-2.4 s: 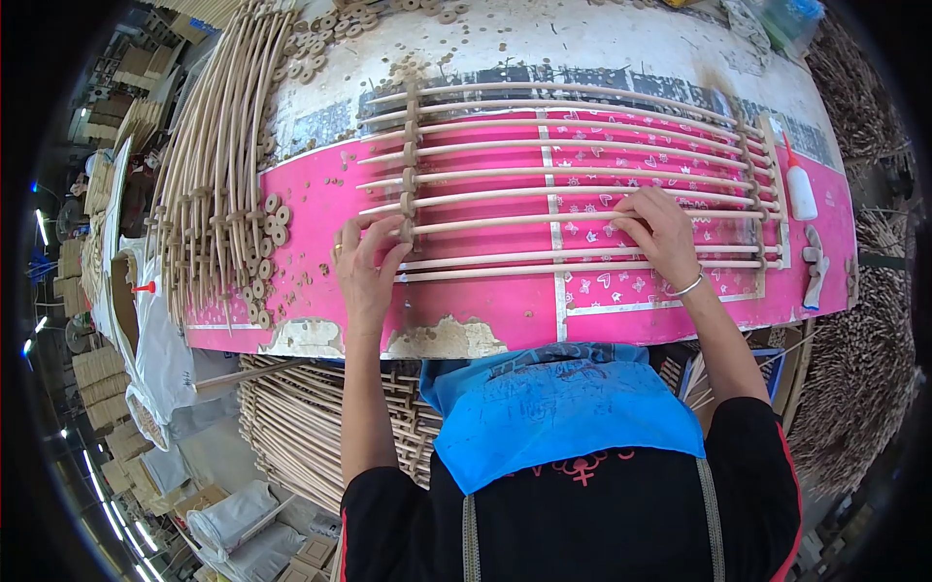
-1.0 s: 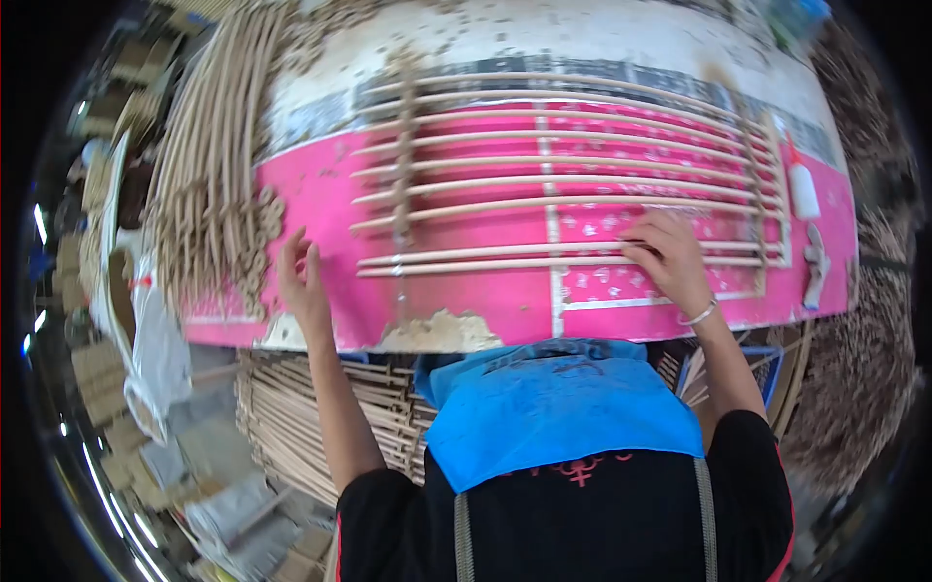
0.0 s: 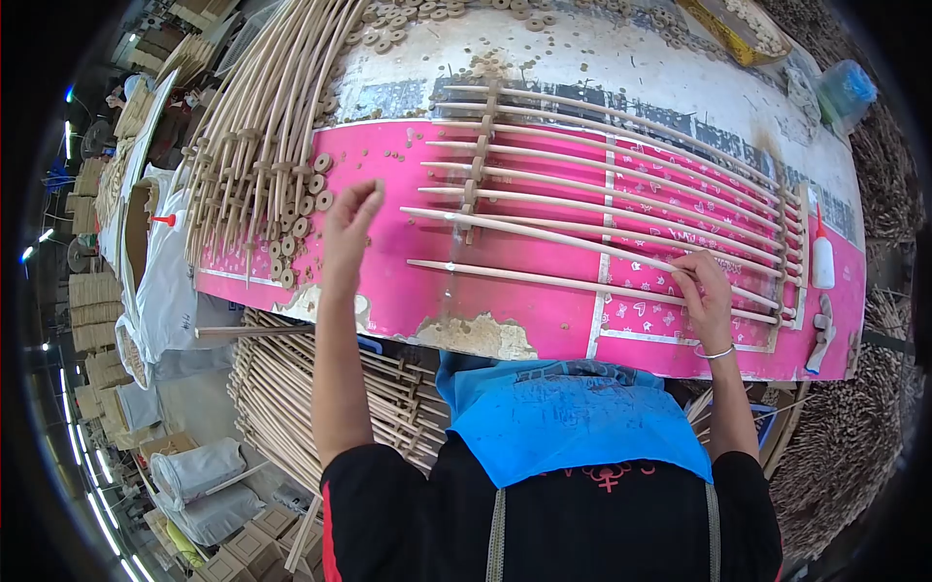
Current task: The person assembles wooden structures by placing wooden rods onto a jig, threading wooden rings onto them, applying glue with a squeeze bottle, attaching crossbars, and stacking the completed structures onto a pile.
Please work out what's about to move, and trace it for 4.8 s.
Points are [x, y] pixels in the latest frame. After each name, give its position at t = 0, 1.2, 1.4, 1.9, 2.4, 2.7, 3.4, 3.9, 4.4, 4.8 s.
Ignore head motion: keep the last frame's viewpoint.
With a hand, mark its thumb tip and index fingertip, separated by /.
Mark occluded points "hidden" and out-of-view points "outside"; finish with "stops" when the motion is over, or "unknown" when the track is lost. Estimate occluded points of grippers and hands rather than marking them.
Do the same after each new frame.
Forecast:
wooden rod: [604, 249] [609, 260] [610, 264] [613, 266] [602, 263] [607, 264] stops
wooden ring: [376, 191] [437, 233] [445, 239] [457, 241] [457, 239] [460, 242] [461, 252] stops
wooden ring: hidden hidden hidden hidden hidden hidden [317, 183] [366, 247] [392, 280] [410, 289]
left hand: [380, 194]/[378, 182] [430, 236]/[438, 234] [439, 236]/[447, 237] [454, 257]/[452, 228] [461, 254]/[461, 229] [455, 255]/[457, 228] [329, 205]/[317, 184] [364, 249]/[367, 239] [379, 283]/[392, 273] [397, 289]/[411, 281]
right hand: [679, 273]/[679, 266] [672, 280]/[678, 272] [670, 279]/[678, 273] [665, 281]/[672, 274] [663, 279]/[668, 274] [673, 296]/[682, 281] [666, 307]/[668, 298] [666, 303]/[667, 294] [665, 309]/[668, 300] [664, 312]/[666, 304]

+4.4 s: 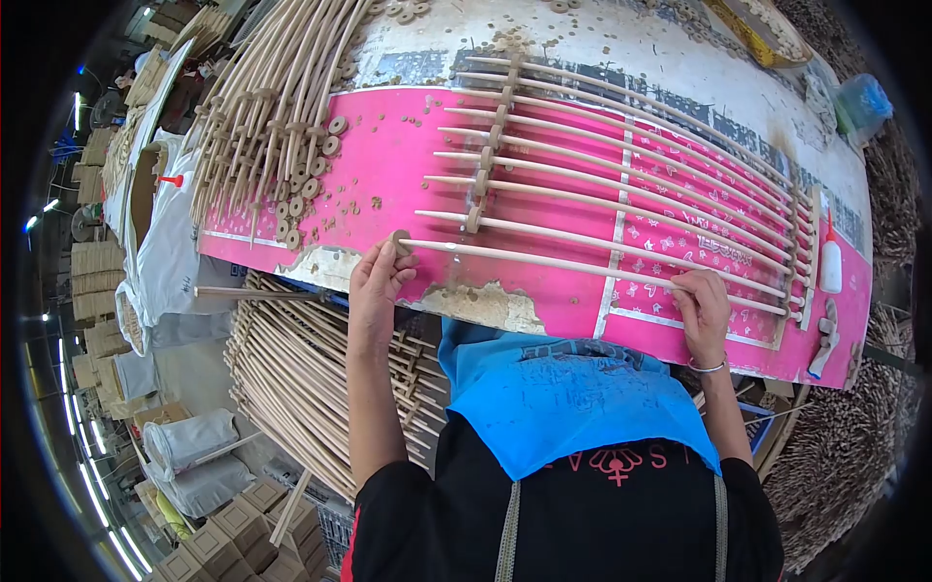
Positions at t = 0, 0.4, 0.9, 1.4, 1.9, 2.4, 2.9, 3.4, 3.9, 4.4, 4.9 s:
wooden rod: [612, 272] [608, 276] [615, 281] [616, 275] [621, 277] [645, 282] [643, 281] [630, 276] [554, 272] [310, 429] [292, 420]
wooden rod: [619, 247] [619, 247] [619, 247] [619, 247] [619, 247] [619, 247] [621, 253] [618, 255] [556, 226] [307, 422] [291, 422]
wooden ring: [473, 220] [473, 220] [473, 220] [473, 220] [473, 220] [473, 220] [490, 225] [471, 224] [362, 314] hidden hidden
wooden ring: [400, 243] [418, 253] [446, 257] [458, 250] [465, 248] [482, 234] [495, 255] [466, 250] [369, 342] hidden hidden
left hand: [387, 244]/[401, 235] [406, 251]/[420, 244] [436, 256]/[447, 251] [439, 261]/[438, 257] [468, 266]/[464, 238] [516, 266]/[512, 230] [617, 286]/[639, 264] [620, 281]/[636, 262] [536, 292]/[540, 272] [327, 459]/[319, 456] [296, 436]/[293, 439]
right hand: [677, 291]/[679, 282] [675, 294]/[678, 286] [672, 295]/[677, 285] [665, 291]/[673, 284] [665, 288]/[671, 282] [686, 313]/[695, 299] [693, 320]/[695, 311] [682, 318]/[686, 311] [678, 313]/[674, 303] [598, 291]/[588, 283] [594, 278]/[589, 270]

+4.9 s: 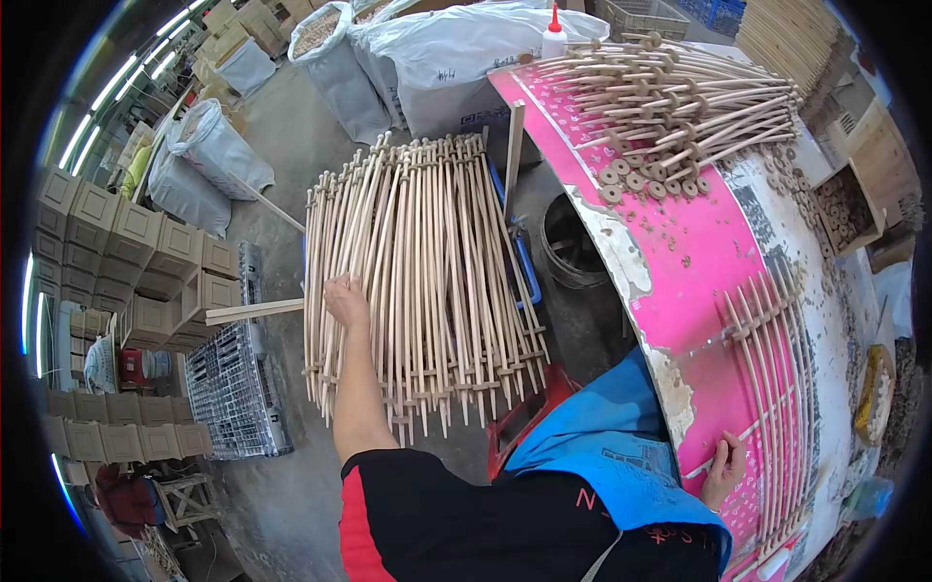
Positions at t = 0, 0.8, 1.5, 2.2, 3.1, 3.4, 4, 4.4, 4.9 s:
wooden rod: [759, 415] [759, 415] [743, 417] [314, 268] hidden hidden hidden hidden hidden
wooden rod: [772, 407] [772, 407] [754, 411] [305, 266] hidden hidden hidden hidden hidden
pair of wooden rods: [786, 396] [786, 396] [786, 396] [786, 396] [786, 396] [786, 396] [766, 420] [769, 420] [509, 235]
left hand: [355, 279]/[347, 276] [677, 346]/[700, 330] [750, 405]/[756, 403] [312, 307]/[306, 299] [320, 301]/[316, 293] [518, 241]/[520, 215] [764, 396]/[783, 395] [770, 397]/[781, 400] [467, 284]/[478, 259]
right hand: [724, 443]/[724, 436] [717, 451]/[720, 443] [708, 467]/[715, 459] [717, 425]/[720, 415] [720, 436]/[723, 430] [712, 458]/[717, 449] [714, 461]/[718, 455] [710, 462]/[716, 455] [709, 446]/[711, 438]

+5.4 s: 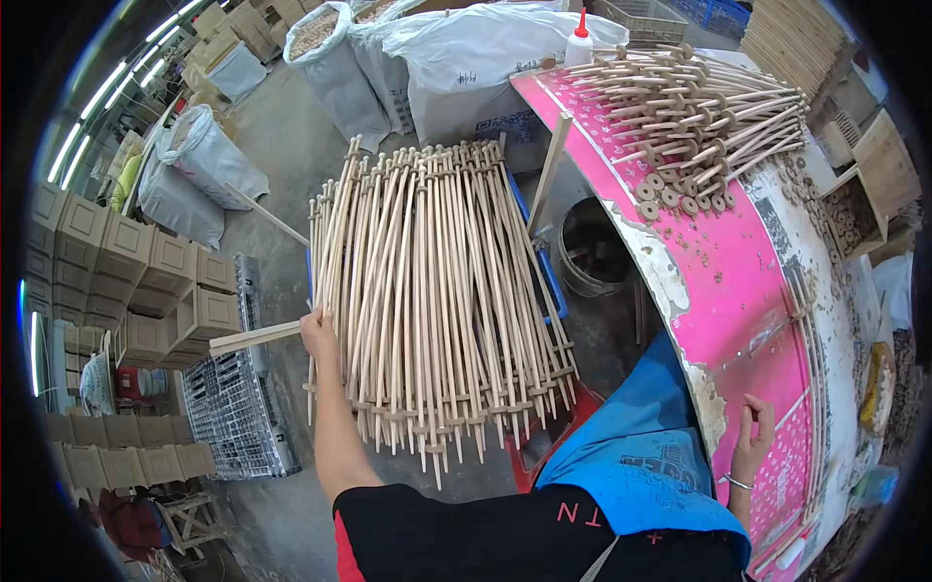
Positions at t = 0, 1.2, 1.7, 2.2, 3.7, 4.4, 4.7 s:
pair of wooden rods: [813, 390] [813, 390] [808, 412] [641, 212] hidden hidden hidden
wooden rod: [823, 384] [823, 384] [823, 384] [823, 384] hidden [814, 385] [819, 318]
left hand: [328, 314]/[321, 307] [793, 379]/[813, 378] [805, 390]/[814, 392] [587, 275]/[594, 247] [373, 257]/[372, 240] [812, 364]/[823, 367] [786, 299]/[812, 294]
right hand: [748, 408]/[747, 399] [756, 458]/[759, 450] [752, 457]/[756, 449] [749, 456]/[749, 449] [746, 418]/[746, 409] [755, 475]/[758, 471] [754, 471]/[756, 464]

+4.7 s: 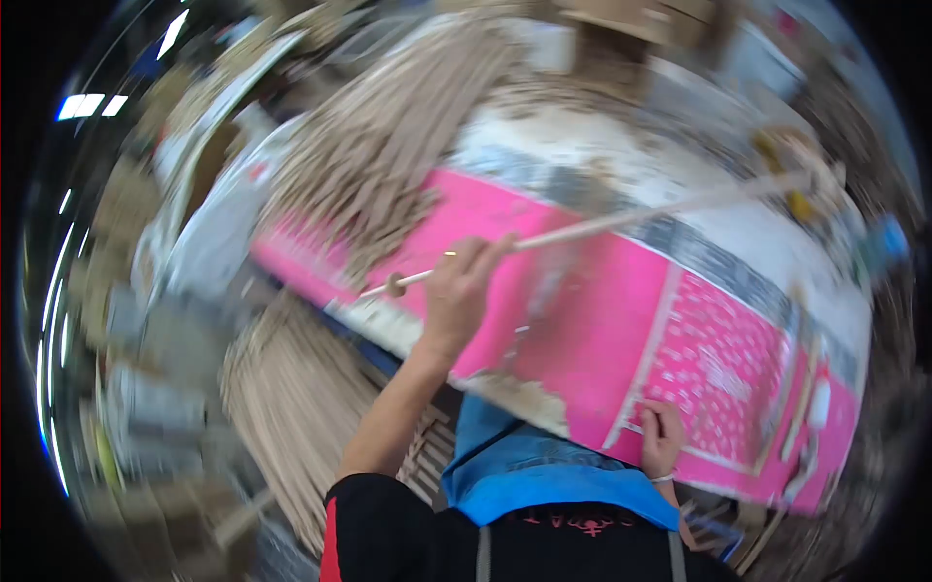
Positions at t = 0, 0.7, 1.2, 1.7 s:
wooden rod: [561, 234] [244, 452] hidden hidden
grey work glove: [802, 473] [802, 473] [802, 473] [810, 454]
left hand: [487, 263]/[511, 231] [262, 482]/[257, 477] unknown
right hand: [647, 411]/[644, 404] [519, 382]/[512, 376] unknown

